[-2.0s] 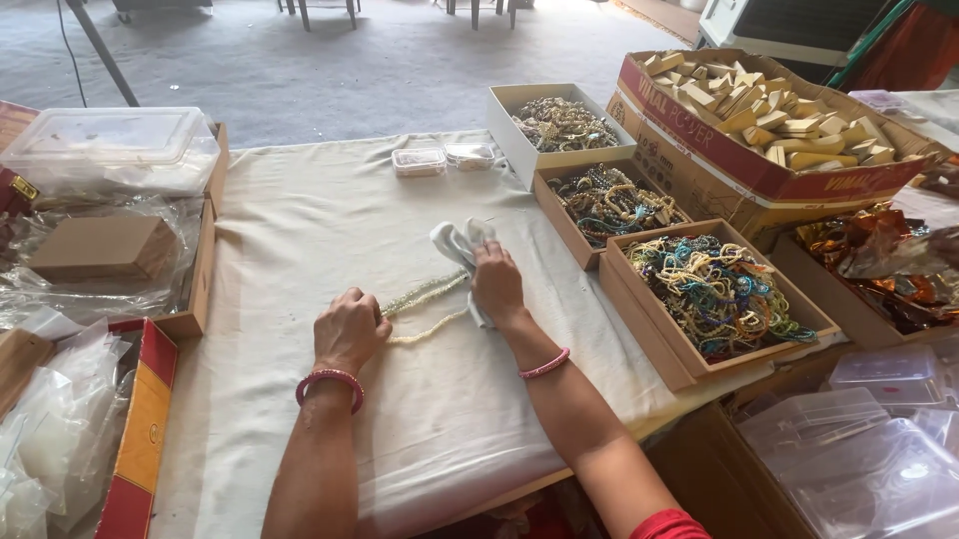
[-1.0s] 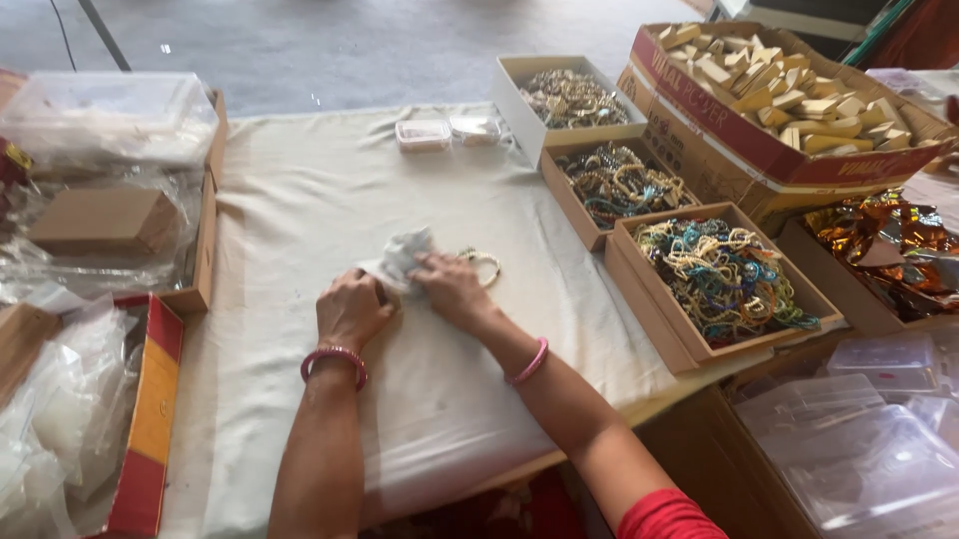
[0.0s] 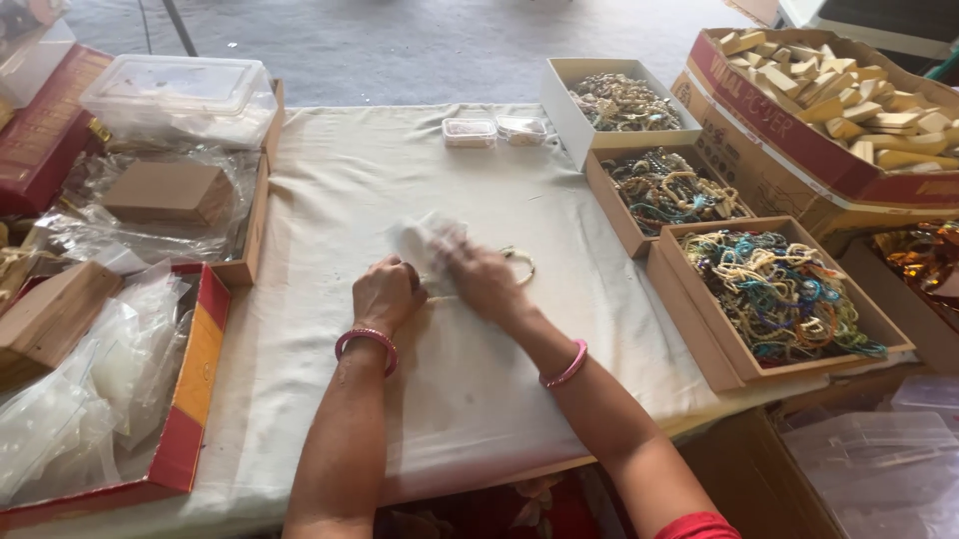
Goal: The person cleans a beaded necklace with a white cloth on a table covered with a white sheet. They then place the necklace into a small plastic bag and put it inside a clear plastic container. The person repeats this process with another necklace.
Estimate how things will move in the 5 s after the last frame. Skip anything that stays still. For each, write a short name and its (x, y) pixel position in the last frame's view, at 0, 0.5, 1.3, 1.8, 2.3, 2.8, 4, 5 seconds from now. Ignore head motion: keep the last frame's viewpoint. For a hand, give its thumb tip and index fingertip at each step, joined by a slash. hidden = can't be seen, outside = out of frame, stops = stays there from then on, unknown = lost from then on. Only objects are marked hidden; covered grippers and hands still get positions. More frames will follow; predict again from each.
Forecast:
white cleaning cloth: (426, 240) (488, 230) (424, 251) (515, 231) (532, 217) (549, 211) (416, 233) (469, 246)
cream beaded necklace: (502, 268) (455, 276) (503, 264) (457, 272) (463, 268) (523, 211) (506, 263) (419, 265)
left hand: (421, 289)/(414, 286) (424, 287)/(409, 283) (413, 283)/(410, 280) (420, 283)/(414, 280) (401, 281)/(396, 283) (525, 160)/(522, 164) (396, 265)/(385, 243) (388, 263)/(384, 258)
right hand: (452, 267)/(441, 242) (500, 235)/(495, 222) (464, 264)/(431, 239) (531, 240)/(522, 240) (551, 236)/(542, 218) (558, 229)/(557, 212) (451, 250)/(441, 222) (482, 246)/(468, 245)

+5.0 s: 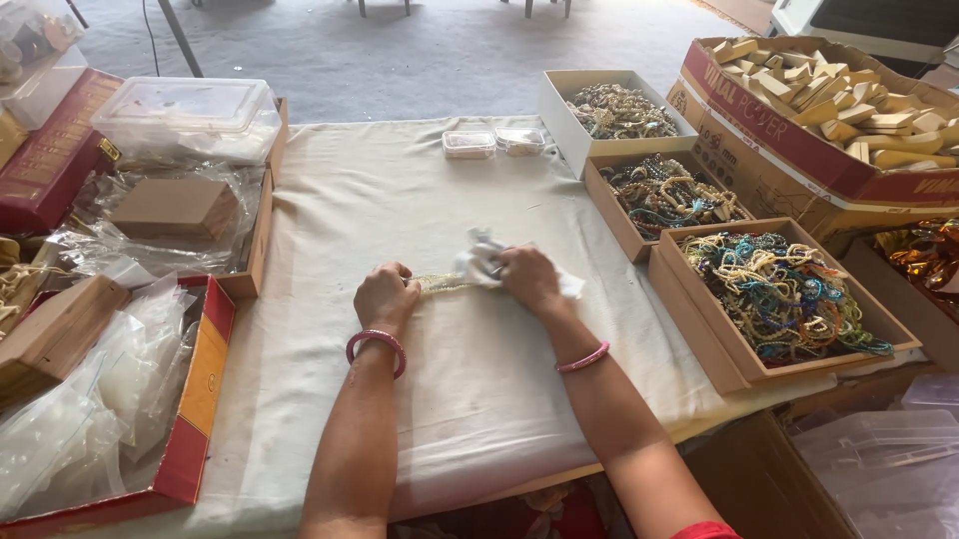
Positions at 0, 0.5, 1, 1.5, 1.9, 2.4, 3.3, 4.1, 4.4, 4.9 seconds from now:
white cleaning cloth: (494, 264) (441, 265) (460, 231) (514, 245) (453, 262) (454, 233) (475, 260) (480, 263) (524, 230) (524, 264)
cream beaded necklace: (444, 283) (507, 270) (445, 285) (452, 276) (504, 255) (443, 287) (423, 289) (425, 284) (454, 281) (438, 283)
left hand: (413, 282)/(408, 277) (415, 287)/(403, 280) (420, 286)/(408, 285) (413, 288)/(409, 284) (410, 291)/(410, 283) (424, 292)/(409, 291) (416, 288)/(412, 285) (411, 284)/(404, 283) (404, 293)/(382, 291) (399, 287)/(393, 285)
right hand: (507, 263)/(493, 263) (426, 310)/(433, 290) (479, 261)/(462, 237) (524, 259)/(517, 257) (435, 293)/(435, 279) (465, 260)/(459, 238) (456, 283)/(451, 254) (465, 285)/(459, 268) (528, 242)/(525, 227) (497, 272)/(499, 267)

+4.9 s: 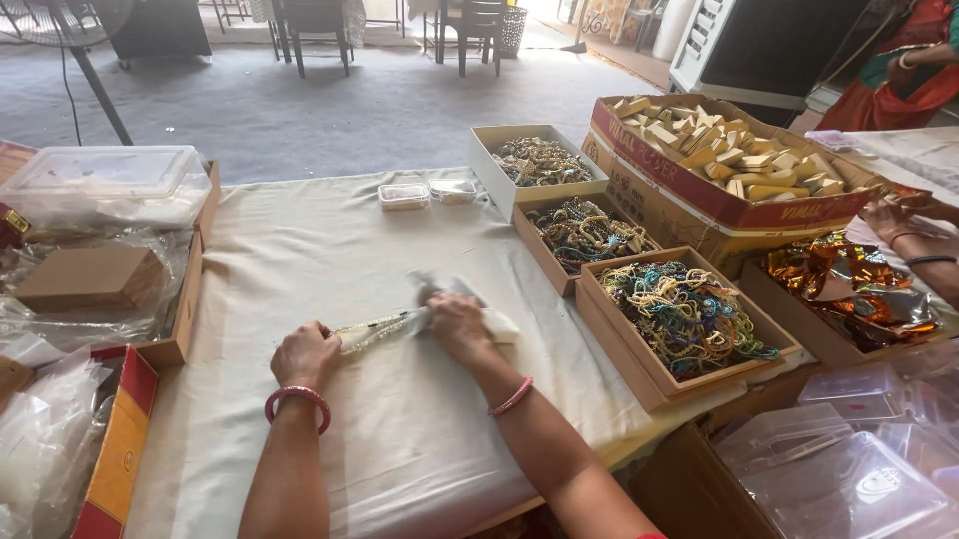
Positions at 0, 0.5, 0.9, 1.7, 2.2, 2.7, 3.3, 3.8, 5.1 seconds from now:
white cleaning cloth: (457, 304) (530, 244) (414, 311) (419, 309) (457, 271) (470, 295) (472, 297) (437, 321) (409, 317)
cream beaded necklace: (375, 331) (448, 254) (458, 303) (473, 309) (406, 324) (407, 329) (406, 331) (380, 339) (465, 306)
left hand: (334, 339)/(328, 337) (436, 219)/(438, 215) (374, 349)/(378, 336) (373, 336)/(372, 338) (378, 331)/(373, 339) (376, 347)/(365, 341) (376, 342)/(363, 343) (368, 336)/(359, 338) (362, 337)/(353, 334)
right hand: (431, 314)/(433, 309) (514, 267)/(538, 242) (394, 328)/(390, 312) (398, 342)/(399, 331) (441, 293)/(436, 286) (454, 302)/(461, 293) (446, 302)/(441, 295) (418, 323)/(406, 318) (401, 329)/(390, 310)

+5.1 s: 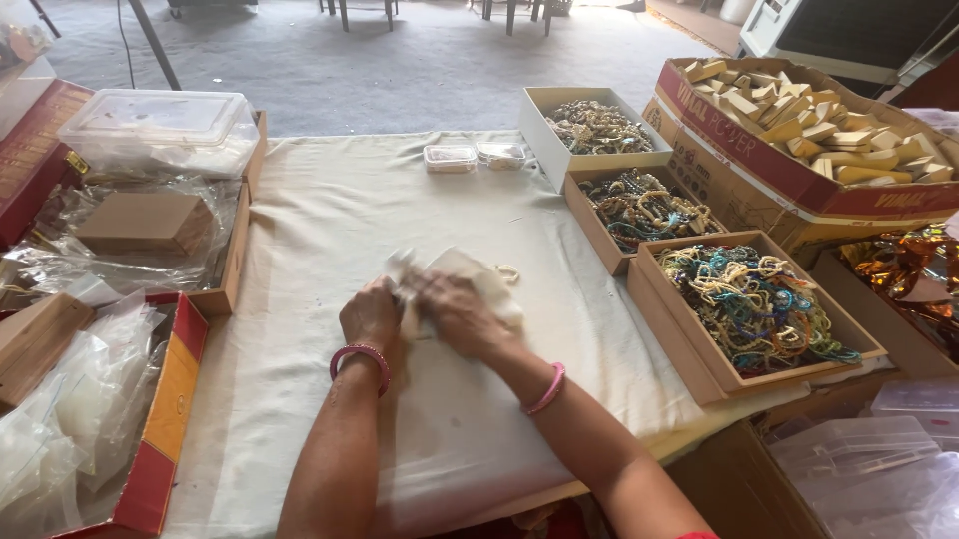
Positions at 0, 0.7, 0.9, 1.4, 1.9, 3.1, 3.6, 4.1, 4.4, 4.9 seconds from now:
white cleaning cloth: (447, 281) (446, 288) (480, 281) (447, 284) (503, 268) (464, 283) (449, 274) (524, 260) (534, 252) (557, 203)
cream beaded necklace: (503, 275) (498, 275) (414, 300) (493, 274) (435, 295) (402, 300) (488, 271) (429, 288) (451, 280) (483, 275)
left hand: (399, 296)/(390, 292) (393, 314)/(386, 290) (397, 296)/(390, 299) (395, 297)/(391, 290) (399, 305)/(381, 304) (398, 303)/(376, 306) (393, 300)/(377, 299) (367, 307)/(359, 317) (437, 242)/(432, 237) (434, 265)/(431, 251)
right hand: (438, 292)/(429, 273) (432, 302)/(423, 282) (469, 293)/(451, 266) (434, 304)/(419, 279) (494, 274)/(494, 270) (434, 299)/(418, 279) (413, 305)/(405, 272) (483, 261)/(501, 243) (519, 260)/(520, 246) (544, 224)/(549, 202)

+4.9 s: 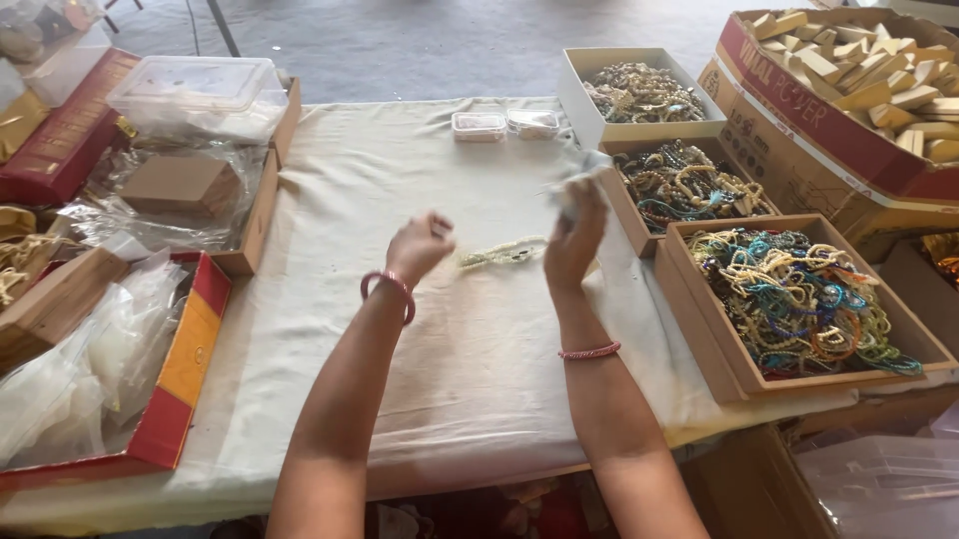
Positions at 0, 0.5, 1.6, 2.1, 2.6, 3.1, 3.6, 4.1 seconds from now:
white cleaning cloth: (581, 183) (533, 237) (452, 264) (551, 211) (491, 258) (479, 252) (545, 244) (540, 246)
cream beaded necklace: (501, 256) (463, 266) (504, 252) (471, 259) (421, 268) (431, 271) (460, 263) (452, 265)
left hand: (451, 244)/(449, 229) (416, 270)/(417, 267) (425, 264)/(406, 263) (423, 258)/(428, 254) (392, 270)/(399, 275) (416, 284)/(412, 273) stops
right hand: (566, 205)/(572, 182) (525, 245)/(520, 227) (430, 277)/(425, 253) (542, 224)/(548, 216) (482, 263)/(451, 261) (462, 259)/(436, 233) (513, 236)/(512, 216) (517, 251)/(518, 231)

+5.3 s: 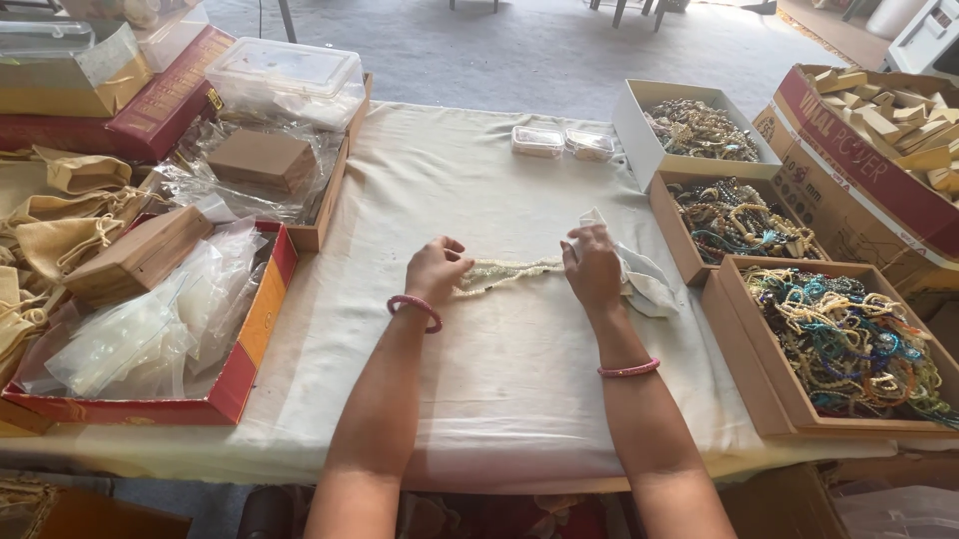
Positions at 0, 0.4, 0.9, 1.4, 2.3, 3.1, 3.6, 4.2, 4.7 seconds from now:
white cleaning cloth: (626, 266) (602, 247) (564, 247) (504, 264) (544, 249) (554, 250) (507, 255) (560, 234) (598, 256)
cream beaded necklace: (508, 274) (515, 270) (492, 266) (488, 266) (482, 265) (485, 264) (564, 269) (499, 268) (504, 267)
left hand: (468, 261)/(461, 250) (481, 276)/(470, 269) (460, 278)/(452, 272) (451, 280)/(449, 268) (452, 263)/(440, 252) (458, 262)/(442, 259) (458, 260)/(442, 254) (468, 266)/(458, 251) (465, 270)/(453, 269)
right hand: (565, 241)/(569, 232) (577, 235)/(574, 206) (534, 259)/(536, 240) (480, 289)/(474, 264) (532, 260)/(523, 246) (526, 262)/(532, 263) (497, 271)/(475, 246) (535, 242)/(536, 232) (567, 258)/(557, 257)

